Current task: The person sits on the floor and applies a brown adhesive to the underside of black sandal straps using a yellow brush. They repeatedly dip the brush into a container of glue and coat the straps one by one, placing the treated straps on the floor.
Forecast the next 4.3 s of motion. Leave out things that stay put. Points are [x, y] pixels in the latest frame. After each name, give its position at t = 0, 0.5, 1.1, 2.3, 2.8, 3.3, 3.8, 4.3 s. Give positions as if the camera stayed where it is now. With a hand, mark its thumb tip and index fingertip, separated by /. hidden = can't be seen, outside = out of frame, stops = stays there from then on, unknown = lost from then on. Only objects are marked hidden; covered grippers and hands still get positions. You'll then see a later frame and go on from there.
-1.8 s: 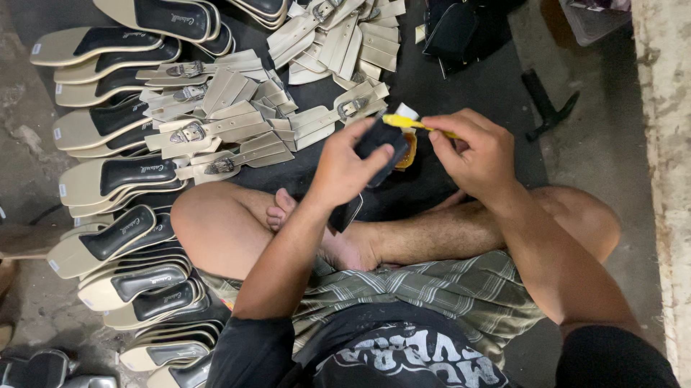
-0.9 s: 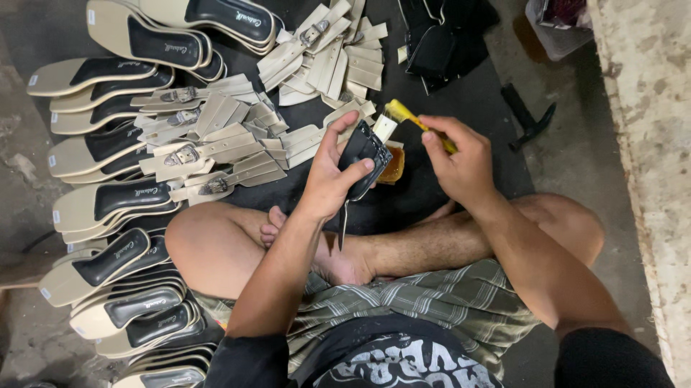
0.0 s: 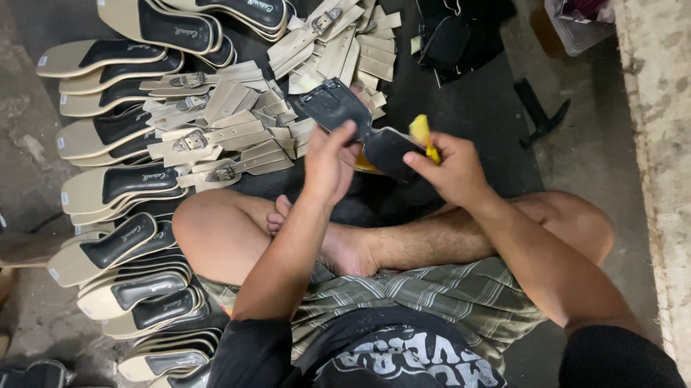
yellow glue brush: [426, 140] [410, 155] [420, 150] [455, 119] [429, 118] [438, 106] [415, 147] [434, 179]
black-backed beige sandal strap: [362, 129] [299, 118] [326, 124] [338, 94] outside hidden hidden hidden
black-backed beige sandal strap: [311, 32] [311, 32] [311, 32] hidden hidden outside outside [336, 175]
left hand: [351, 129]/[347, 100] [327, 112]/[321, 98] [361, 127]/[351, 114] [349, 106]/[342, 94] outside outside [314, 17]/outside [349, 145]/[341, 127]
right hand: [408, 158]/[413, 146] [414, 159]/[407, 150] [429, 161]/[424, 147] [463, 125]/[461, 112] [439, 121]/[430, 113] [449, 109]/[442, 103] [420, 153]/[416, 143] [438, 184]/[432, 174]

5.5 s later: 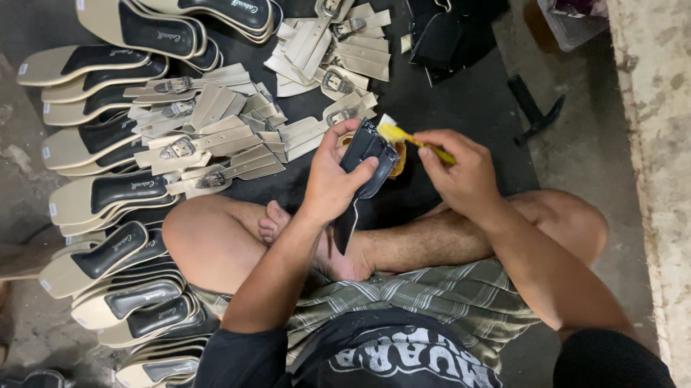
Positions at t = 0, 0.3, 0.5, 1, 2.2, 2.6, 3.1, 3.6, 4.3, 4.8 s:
yellow glue brush: [416, 141] [419, 142] [420, 129] [433, 133] [415, 138] [408, 162] [426, 139] [432, 118] [404, 148] [415, 164]
black-backed beige sandal strap: [360, 178] [360, 182] [360, 179] [359, 139] [321, 132] [315, 128] [328, 93] outside hidden hidden
black-backed beige sandal strap: [318, 27] [318, 27] [318, 27] [318, 27] [318, 27] [318, 27] [318, 27] [318, 27] [335, 32] [327, 153]
left hand: [374, 162]/[359, 124] [376, 167]/[362, 122] [371, 161]/[355, 117] [381, 157]/[379, 142] [360, 141]/[347, 130] [353, 133]/[340, 125] [350, 108]/[337, 84] outside [331, 43]/[328, 11] [331, 131]/[329, 118]
right hand: [423, 148]/[420, 136] [425, 146]/[421, 132] [427, 141]/[428, 126] [407, 161]/[410, 153] [422, 146]/[417, 132] [417, 166]/[410, 153] [435, 145]/[429, 133] [441, 122]/[434, 112] [412, 154]/[407, 146] [425, 169]/[418, 161]

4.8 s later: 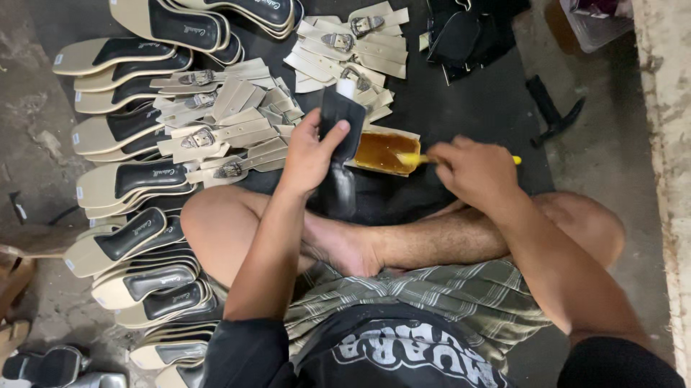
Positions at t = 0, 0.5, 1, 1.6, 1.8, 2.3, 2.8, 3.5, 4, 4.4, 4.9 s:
yellow glue brush: [429, 158] [433, 140] [426, 149] [433, 135] [446, 128] [432, 123] [422, 158] [425, 139] [429, 145] [431, 144] [443, 126]
black-backed beige sandal strap: [341, 145] [371, 173] [361, 159] [372, 169] [375, 155] [340, 123] [312, 123] [333, 127] [340, 131] [332, 76] outside
left hand: [347, 123]/[346, 110] [393, 163]/[390, 136] [373, 143]/[372, 122] [389, 163]/[375, 116] [380, 143]/[357, 105] [381, 138]/[369, 129] [353, 120]/[340, 111] [367, 129]/[362, 122] [372, 136]/[369, 127] [360, 99]/[350, 85] outside
right hand: [438, 164]/[432, 156] [440, 146]/[437, 132] [440, 155]/[434, 143] [444, 144]/[440, 129] [430, 143]/[435, 131] [431, 139]/[440, 125] [430, 165]/[427, 158] [430, 145]/[427, 134] [433, 150]/[431, 138] [440, 151]/[437, 139] [451, 131]/[446, 121]

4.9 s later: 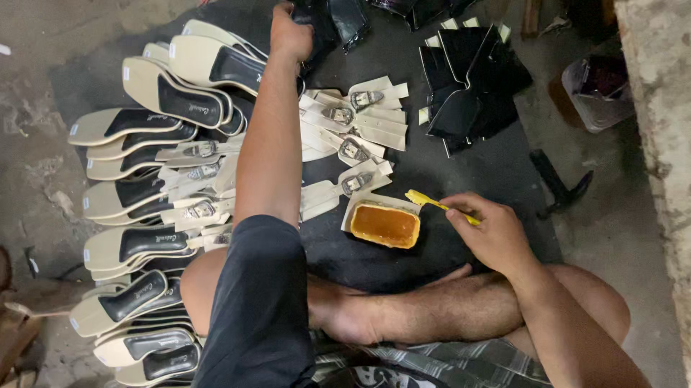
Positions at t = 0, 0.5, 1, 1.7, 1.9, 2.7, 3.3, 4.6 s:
yellow glue brush: [441, 206] [441, 208] [425, 220] [414, 233] [413, 235] [436, 243] [437, 232] [441, 213]
black-backed beige sandal strap: [313, 27] [309, 49] [309, 49] hidden hidden hidden hidden hidden
black-backed beige sandal strap: [343, 186] [343, 186] [343, 186] [343, 186] [343, 186] [318, 150] [371, 268] [376, 263]
beige buckled sandal strap: [339, 114] [339, 114] [339, 114] [310, 131] [230, 186] [216, 187] stops
stack of beige and black insoles: [221, 61] [207, 68] [170, 100] stops
left hand: [308, 24]/[290, 3] [277, 66]/[267, 52] [293, 104]/[288, 86] [310, 151]/[306, 110] [251, 202]/[234, 164] [312, 171]/[311, 141] [394, 248]/[392, 222] [393, 247]/[371, 196]
right hand: [448, 212]/[443, 200] [449, 213]/[445, 201] [436, 226]/[432, 216] [419, 240]/[416, 231] [418, 243]/[416, 234] [441, 250]/[438, 239] [445, 236]/[444, 226] [446, 223]/[450, 211]

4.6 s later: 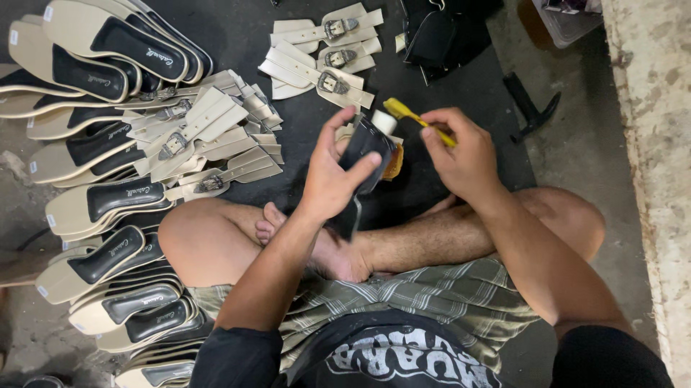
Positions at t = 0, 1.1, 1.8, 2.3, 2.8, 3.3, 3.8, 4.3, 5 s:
yellow glue brush: [419, 121] [421, 180] [401, 156] [411, 132] [414, 115] [420, 110] [394, 150] [424, 182] [410, 136]
black-backed beige sandal strap: [360, 167] [306, 124] [309, 127] [330, 122] outside outside hidden hidden hidden
black-backed beige sandal strap: [317, 78] [317, 78] [317, 78] [317, 78] [317, 78] [317, 78] [314, 88] [312, 111] [359, 172]
left hand: [375, 156]/[350, 110] [349, 125]/[334, 123] [351, 130]/[338, 124] [357, 136]/[352, 126] outside outside [330, 113]/[342, 89] [320, 100]/[306, 83] [380, 158]/[375, 136]
right hand: [425, 130]/[428, 118] [429, 186]/[422, 176] [413, 161]/[407, 149] [415, 139]/[415, 127] [424, 122]/[420, 111] [428, 114]/[425, 105] [397, 156]/[395, 146] [430, 184]/[423, 175] [424, 142]/[420, 131]

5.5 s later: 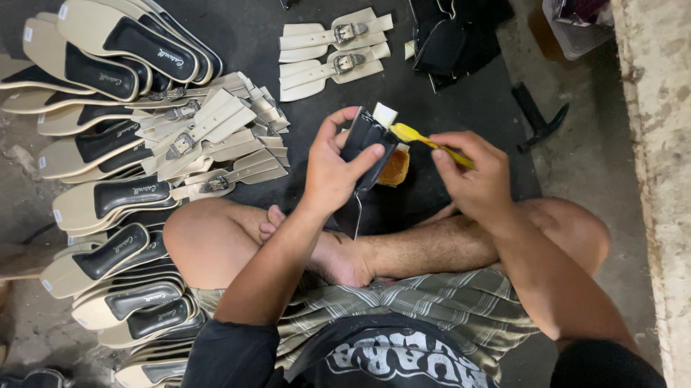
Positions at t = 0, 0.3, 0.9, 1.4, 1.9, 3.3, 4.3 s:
yellow glue brush: [431, 143] [439, 125] [433, 139] [414, 156] [404, 161] [421, 141] [421, 126]
black-backed beige sandal strap: [364, 160] [375, 165] [366, 158] [350, 131] [302, 118] [337, 127] outside
left hand: [380, 148]/[360, 111] [390, 159]/[367, 112] [377, 148]/[360, 106] [340, 120]/[347, 106] [339, 118]/[326, 113] [367, 136]/[355, 124] outside
right hand: [435, 151]/[435, 137] [446, 131]/[446, 118] [437, 145]/[438, 135] [401, 174]/[406, 159] [409, 166]/[405, 158] [428, 146]/[425, 134] [429, 129]/[424, 122]

